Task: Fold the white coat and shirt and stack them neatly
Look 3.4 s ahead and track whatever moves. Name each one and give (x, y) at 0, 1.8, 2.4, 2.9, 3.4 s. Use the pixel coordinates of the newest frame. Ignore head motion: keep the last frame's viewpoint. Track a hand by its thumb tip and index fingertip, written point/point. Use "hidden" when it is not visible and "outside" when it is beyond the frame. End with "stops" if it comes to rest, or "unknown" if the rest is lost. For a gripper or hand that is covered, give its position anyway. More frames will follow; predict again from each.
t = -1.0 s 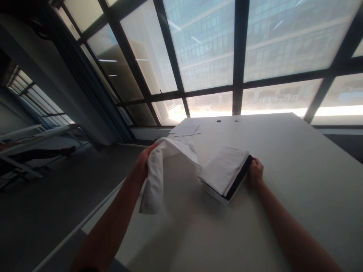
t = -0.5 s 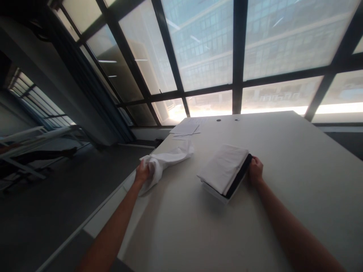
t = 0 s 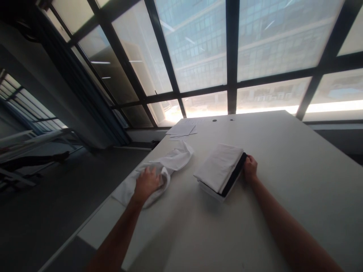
white garment: (220, 167) (180, 145) (152, 164) (150, 168) (150, 168)
dark navy garment: (234, 176) (234, 176) (234, 176) (221, 168) hidden
right hand: (246, 156)/(243, 156) (247, 155)/(241, 156) (246, 155)/(240, 156) (245, 155)/(239, 154) (236, 158)/(236, 153)

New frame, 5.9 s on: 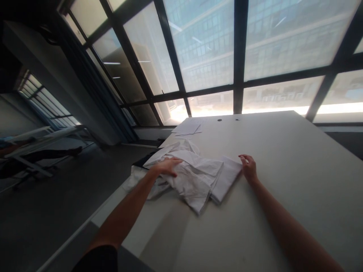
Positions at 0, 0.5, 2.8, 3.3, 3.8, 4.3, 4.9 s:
white long-sleeved garment: (187, 172) (153, 125) (153, 156) stops
white button-up shirt: (226, 178) (226, 178) (176, 159) (167, 151) (165, 149) (210, 173) (237, 178)
left hand: (175, 172)/(178, 163) (118, 110)/(127, 110) (177, 173)/(176, 157) (178, 155)/(167, 154) (169, 147)/(168, 146) (251, 186)/(252, 176) (212, 177)/(216, 166)
right hand: (242, 157)/(239, 157) (242, 157)/(239, 157) (242, 159)/(238, 159) (241, 161)/(238, 160) (235, 160)/(233, 161) (245, 161)/(247, 161) (280, 163)/(281, 161)

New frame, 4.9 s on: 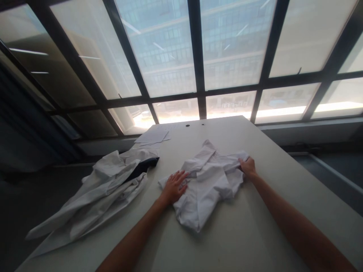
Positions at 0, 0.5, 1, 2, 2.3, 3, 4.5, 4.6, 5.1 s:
white button-up shirt: (206, 182) (208, 183) (216, 189) (217, 200) (218, 204) (219, 203) (223, 205) stops
left hand: (185, 185)/(188, 173) (193, 183)/(194, 173) (194, 190)/(198, 186) (210, 173)/(210, 164) (210, 179)/(210, 169) (207, 181)/(206, 172) (205, 152)/(201, 148) (206, 153)/(200, 150) (199, 152)/(199, 153)
right hand: (238, 159)/(239, 158) (240, 167)/(243, 169) (243, 162)/(241, 160) (237, 164)/(237, 160) (237, 167)/(235, 156) (241, 169)/(233, 162) (222, 153)/(222, 152) (225, 147)/(225, 148) (243, 143)/(243, 144)

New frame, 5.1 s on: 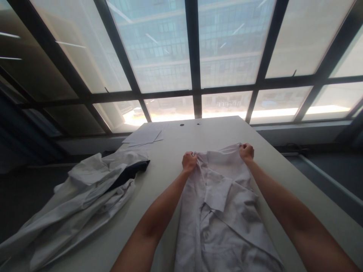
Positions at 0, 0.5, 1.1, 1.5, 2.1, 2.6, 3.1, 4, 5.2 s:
white button-up shirt: (221, 211) (220, 211) (219, 207) (218, 207) (218, 205) (218, 206) (218, 206) (215, 201) (207, 211)
left hand: (195, 155)/(195, 156) (174, 158)/(174, 157) (178, 153)/(180, 149) (199, 159)/(199, 155) (201, 162)/(200, 155) (182, 157)/(181, 152) (200, 168)/(198, 161) (202, 169)/(202, 160) (159, 205)/(167, 203)
right hand: (241, 146)/(241, 146) (240, 148)/(241, 147) (236, 149)/(239, 143) (208, 148)/(207, 150) (209, 152)/(208, 148) (215, 166)/(218, 160) (215, 166)/(217, 158) (201, 155)/(199, 151) (219, 206)/(217, 188)

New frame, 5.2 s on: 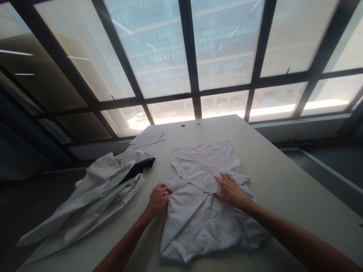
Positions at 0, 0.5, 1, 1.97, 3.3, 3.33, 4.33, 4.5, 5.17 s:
white button-up shirt: (207, 198) (210, 197) (208, 193) (215, 187) (220, 190) stops
left hand: (164, 194)/(172, 193) (189, 190)/(192, 182) (193, 186)/(193, 175) (198, 177)/(197, 169) (196, 168)/(193, 161) (198, 167)/(194, 159) (138, 192)/(135, 196) (129, 195)/(129, 196) (220, 227)/(218, 197)
right hand: (218, 193)/(215, 179) (225, 147)/(224, 144) (207, 188)/(203, 183) unknown

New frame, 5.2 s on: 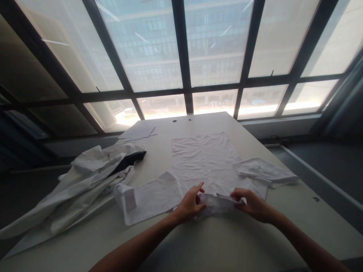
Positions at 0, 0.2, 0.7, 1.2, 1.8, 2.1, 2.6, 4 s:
white button-up shirt: (206, 176) (207, 181) (206, 181) (206, 181) (210, 184) (210, 185) (206, 184) (210, 183)
left hand: (206, 208)/(205, 184) (205, 251)/(217, 228) (213, 217)/(219, 199) (213, 221)/(218, 202) (199, 208)/(201, 191) (201, 189)/(203, 177) (201, 158)/(202, 151) (192, 145)/(191, 140)
right hand: (235, 206)/(230, 199) (248, 233)/(244, 229) (220, 204)/(217, 189) (242, 175)/(242, 166) (245, 176)/(245, 165) (243, 175)/(245, 165) (202, 160)/(201, 153) (217, 140)/(219, 135)

